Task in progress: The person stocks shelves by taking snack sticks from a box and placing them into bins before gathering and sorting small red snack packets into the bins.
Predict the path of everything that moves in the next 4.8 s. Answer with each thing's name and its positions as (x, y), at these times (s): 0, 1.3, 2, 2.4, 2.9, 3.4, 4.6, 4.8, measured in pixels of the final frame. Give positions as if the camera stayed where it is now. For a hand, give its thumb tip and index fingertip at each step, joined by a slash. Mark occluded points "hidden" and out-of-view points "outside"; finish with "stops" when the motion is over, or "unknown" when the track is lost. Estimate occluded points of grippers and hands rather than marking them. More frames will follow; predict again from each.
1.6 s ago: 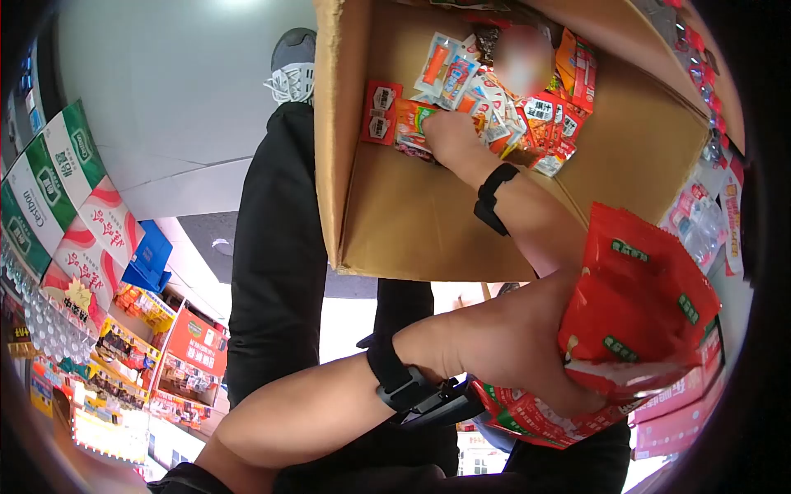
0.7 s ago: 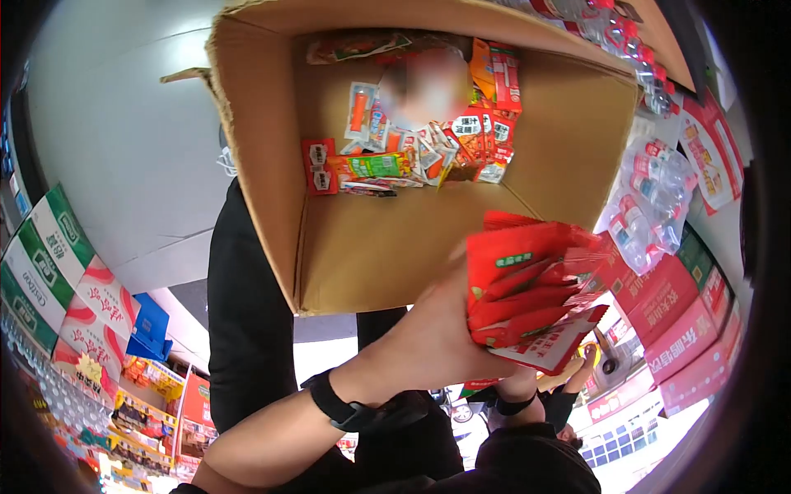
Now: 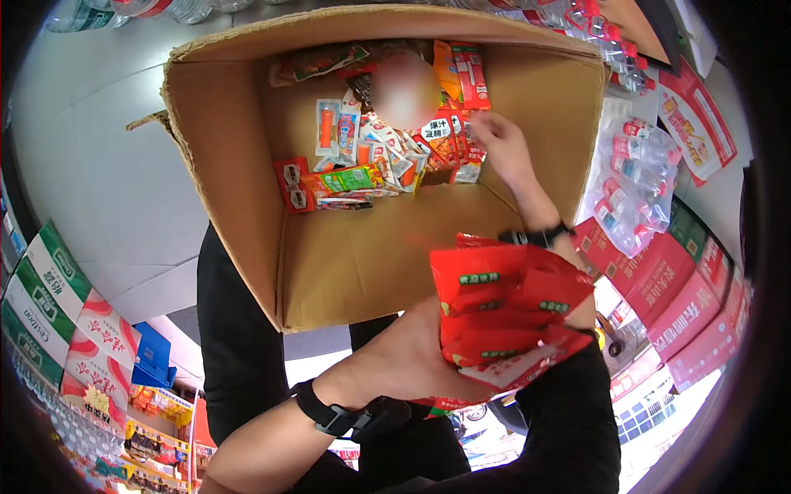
bunch of red snack packets: (507, 319) (482, 304) (465, 302) (473, 306) (480, 310) (478, 309) (484, 320) (488, 322)
left hand: (492, 394)/(523, 303) (453, 411)/(489, 299) (434, 407)/(468, 302) (437, 410)/(479, 296) (440, 407)/(478, 297) (438, 409)/(472, 293) (448, 409)/(479, 302) (446, 417)/(481, 308)
right hand: (479, 120)/(477, 119) (417, 59)/(413, 59) (305, 93)/(306, 93) (386, 76)/(391, 77) (383, 88)/(393, 60) (382, 84)/(386, 58) (450, 108)/(463, 110) (434, 123)/(449, 124)

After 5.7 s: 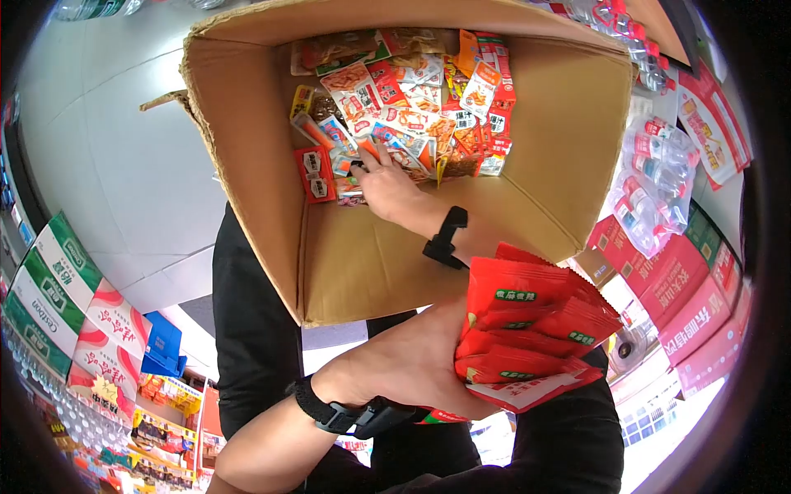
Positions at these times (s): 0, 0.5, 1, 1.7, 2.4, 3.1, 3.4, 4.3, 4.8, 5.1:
bunch of red snack packets: (534, 331) (534, 335) (548, 356) (538, 358) (551, 363) hidden hidden hidden hidden outside
left hand: (491, 412)/(536, 308) (496, 422)/(545, 318) (503, 441)/(552, 339) (509, 424)/(541, 352) (526, 422)/(560, 353) unknown
right hand: (374, 186)/(359, 167) (446, 231)/(436, 199) (542, 245)/(536, 241) (548, 248)/(540, 249) (543, 250)/(538, 250) unknown

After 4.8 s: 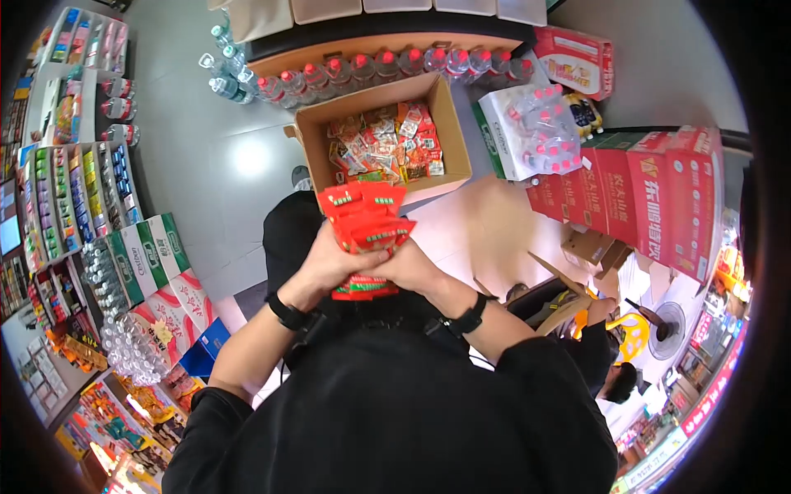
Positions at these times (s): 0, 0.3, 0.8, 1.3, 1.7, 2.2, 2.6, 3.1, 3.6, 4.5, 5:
bunch of red snack packets: (366, 235) (362, 176) (365, 160) (362, 152) (370, 156) (359, 140) (358, 139) (367, 147) (365, 147) (392, 161) (363, 147)
white and orange snack packet: (410, 122) (410, 122) (411, 124) (377, 132) (366, 138) hidden hidden hidden hidden hidden hidden
left hand: (388, 256)/(384, 211) (366, 183)/(375, 172) (362, 170)/(370, 155) (363, 168)/(364, 147) (364, 161)/(360, 145) (362, 153)/(356, 131) (361, 152)/(355, 131) (367, 160)/(365, 141) (366, 162)/(363, 141) (373, 162)/(375, 146) (357, 161)/(364, 144)
right hand: (355, 271)/(352, 229) (400, 169)/(391, 163) (411, 129)/(421, 135) (385, 141)/(387, 139) (378, 154)/(378, 149) (378, 122)/(383, 120) (380, 132)/(386, 120) (377, 138)/(376, 129) (369, 141)/(372, 137) (395, 197)/(393, 183) (386, 134)/(386, 134)

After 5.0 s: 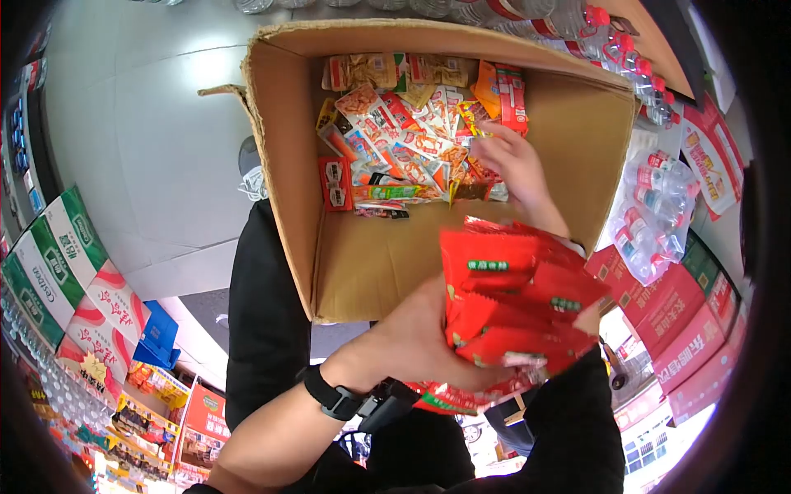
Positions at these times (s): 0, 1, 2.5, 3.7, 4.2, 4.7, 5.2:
bunch of red snack packets: (517, 306) (491, 309) (511, 330) (520, 348) (520, 337) (525, 340) (525, 342)
long red packet with green end: (512, 99) (512, 99) (512, 99) (512, 99) (514, 97) (455, 99) (458, 95)
left hand: (499, 382)/(516, 282) (453, 404)/(493, 279) (475, 409)/(513, 302) (488, 420)/(531, 331) (492, 406)/(526, 322) (501, 405)/(528, 319) (504, 408)/(530, 322)
right hand: (485, 150)/(479, 140) (368, 99)/(366, 91) (363, 188)/(365, 180) (462, 176)/(486, 149) (481, 131)/(506, 109) (448, 155)/(444, 126) (604, 223)/(626, 209)

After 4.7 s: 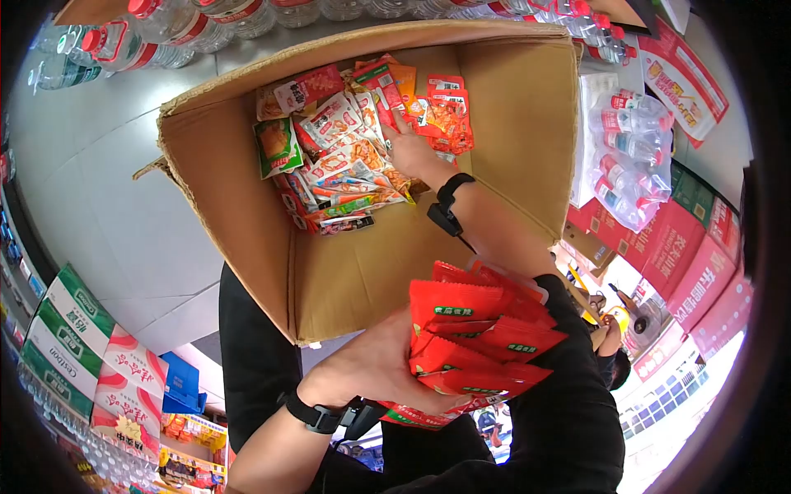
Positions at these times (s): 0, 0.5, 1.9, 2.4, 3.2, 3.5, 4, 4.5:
open cardboard box: (371, 179) (363, 184) (206, 175) stops
long red packet with green end: (386, 98) (338, 115) hidden hidden hidden hidden hidden hidden
orange snack packet: (400, 79) (361, 103) hidden hidden hidden hidden hidden hidden
right hand: (397, 153)/(386, 125) (568, 185)/(589, 166) unknown

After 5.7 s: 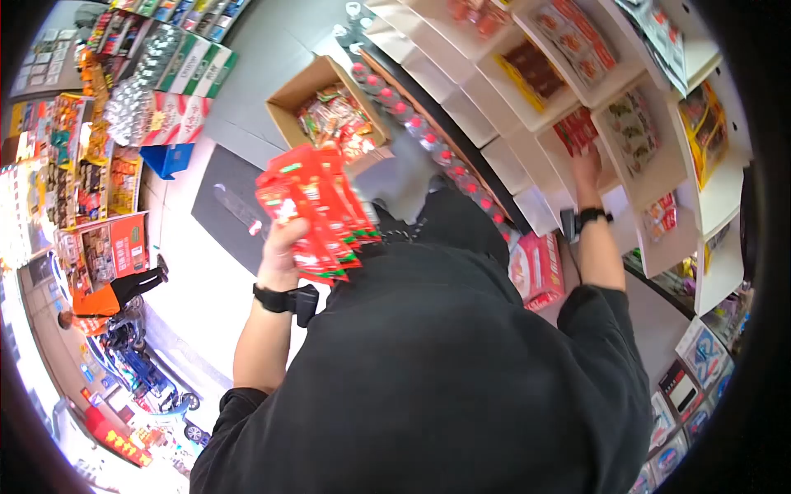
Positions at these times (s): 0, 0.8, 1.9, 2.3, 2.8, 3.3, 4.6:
bunch of red snack packets: (314, 210) (287, 213) (309, 186) (334, 199) (325, 204) (313, 204) (278, 210)
red snack packet with crown logo: hidden hidden (586, 166) (585, 147) (583, 146) (594, 159) (594, 159)
red snack packet with crown logo: hidden hidden hidden hidden hidden (322, 206) (567, 161)
left hand: (301, 224)/(308, 189) (279, 213)/(302, 188) (286, 190)/(300, 169) (313, 204)/(320, 184) (307, 215)/(310, 192) (304, 205)/(310, 180) (271, 215)/(271, 191)
right hand: (576, 146)/(584, 140) (297, 245)/(316, 238) (584, 172)/(583, 173) (592, 143)/(594, 141) (584, 143)/(593, 137) (513, 164)/(513, 158) (571, 154)/(573, 151)

